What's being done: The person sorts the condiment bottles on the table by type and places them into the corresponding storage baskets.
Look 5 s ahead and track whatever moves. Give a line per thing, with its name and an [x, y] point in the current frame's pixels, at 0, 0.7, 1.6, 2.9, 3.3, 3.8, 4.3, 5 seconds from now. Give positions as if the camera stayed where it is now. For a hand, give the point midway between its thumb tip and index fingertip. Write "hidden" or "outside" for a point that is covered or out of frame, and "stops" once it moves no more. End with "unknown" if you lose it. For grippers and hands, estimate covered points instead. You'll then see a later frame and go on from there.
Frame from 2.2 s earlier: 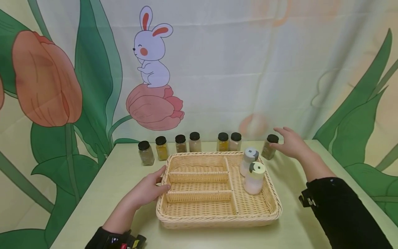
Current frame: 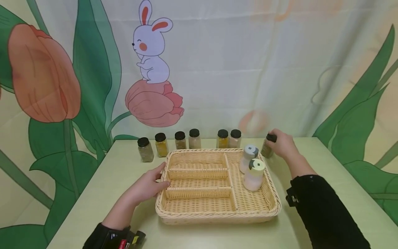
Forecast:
black-lidded jar of brown spice: [268, 146] [269, 146] [271, 146] [274, 133] [270, 129] [262, 125] [251, 125] [234, 128]
right hand: [265, 136] [264, 137] [267, 136] [267, 123] [264, 118] [257, 115] [246, 114] [228, 119]

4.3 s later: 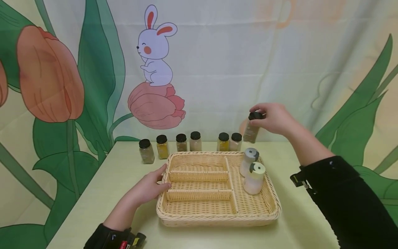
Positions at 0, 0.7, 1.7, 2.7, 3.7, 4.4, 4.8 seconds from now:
black-lidded jar of brown spice: [252, 128] [235, 131] [221, 138] [221, 144] [222, 150] [221, 156] [221, 159]
right hand: [248, 118] [230, 121] [215, 129] [214, 135] [215, 141] [215, 149] [214, 152]

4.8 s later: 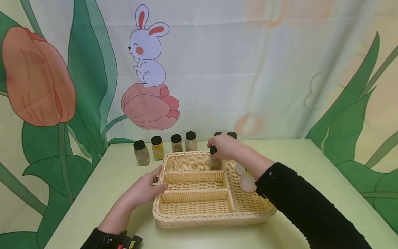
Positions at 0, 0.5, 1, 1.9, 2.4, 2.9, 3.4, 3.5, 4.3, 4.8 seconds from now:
right hand: [209, 152] [209, 154] [209, 155] [213, 138] [226, 131] [243, 134] [255, 140] [257, 142] [260, 157] [255, 164]

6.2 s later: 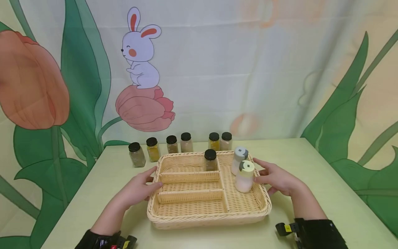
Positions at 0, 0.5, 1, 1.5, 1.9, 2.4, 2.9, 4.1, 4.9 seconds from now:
left hand: [162, 172] [156, 168] [151, 157] [152, 148] [157, 140] [163, 136] [169, 133] [177, 133] [178, 137]

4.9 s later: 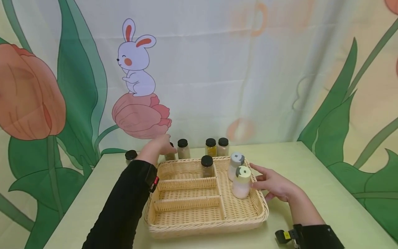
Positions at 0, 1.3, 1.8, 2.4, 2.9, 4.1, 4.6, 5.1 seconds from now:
black-lidded jar of brown spice: [170, 151] [170, 151] [169, 151] [169, 149] [168, 144] [175, 140] [185, 145] [191, 153]
left hand: [174, 143] [172, 146] [171, 147] [171, 143] [170, 137] [178, 131] [188, 138] [193, 145]

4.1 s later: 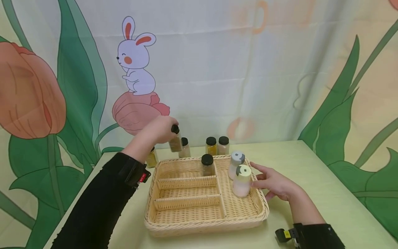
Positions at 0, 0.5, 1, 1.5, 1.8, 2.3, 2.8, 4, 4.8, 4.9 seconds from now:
black-lidded jar of brown spice: [175, 138] [185, 144] [191, 151] [193, 155] [194, 158] [195, 161] [196, 164] stops
left hand: [178, 130] [188, 137] [193, 144] [195, 150] [197, 151] [197, 155] [194, 158] [198, 161] stops

